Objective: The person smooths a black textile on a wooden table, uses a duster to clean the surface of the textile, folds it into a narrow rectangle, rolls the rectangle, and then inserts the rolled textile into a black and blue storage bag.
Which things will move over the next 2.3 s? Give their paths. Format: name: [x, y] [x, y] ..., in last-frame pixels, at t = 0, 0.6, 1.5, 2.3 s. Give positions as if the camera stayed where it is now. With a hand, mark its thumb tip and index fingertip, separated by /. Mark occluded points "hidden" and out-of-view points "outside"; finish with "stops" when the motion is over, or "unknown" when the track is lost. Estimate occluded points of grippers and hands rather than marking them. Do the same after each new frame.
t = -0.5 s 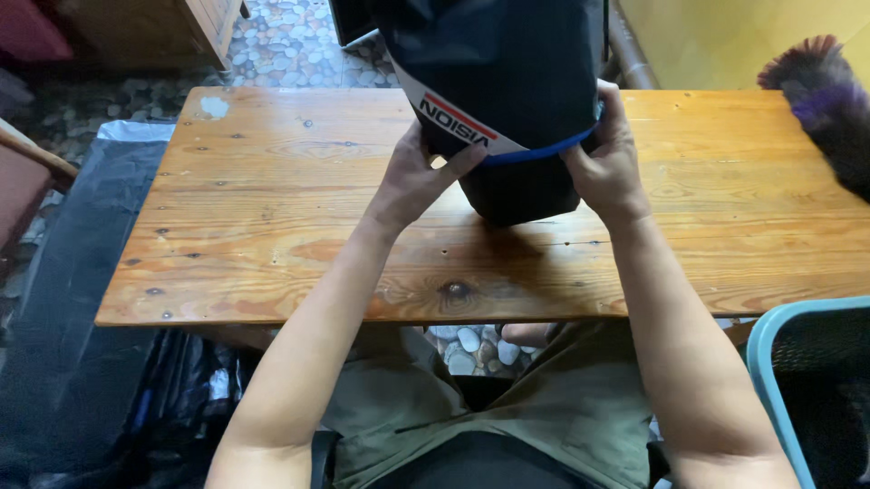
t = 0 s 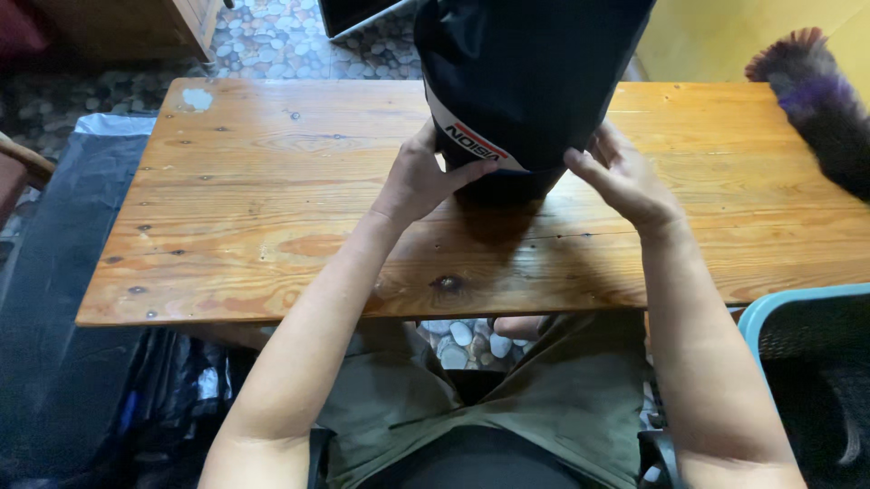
black and blue storage bag: [523, 82] [521, 142] [512, 136] [458, 105]
left hand: [495, 181]/[468, 141] [487, 199]/[473, 145] [490, 181]/[462, 162] [462, 141]/[452, 155]
right hand: [559, 172]/[565, 121] [539, 205]/[542, 169] [521, 171]/[538, 162] [512, 141]/[524, 117]

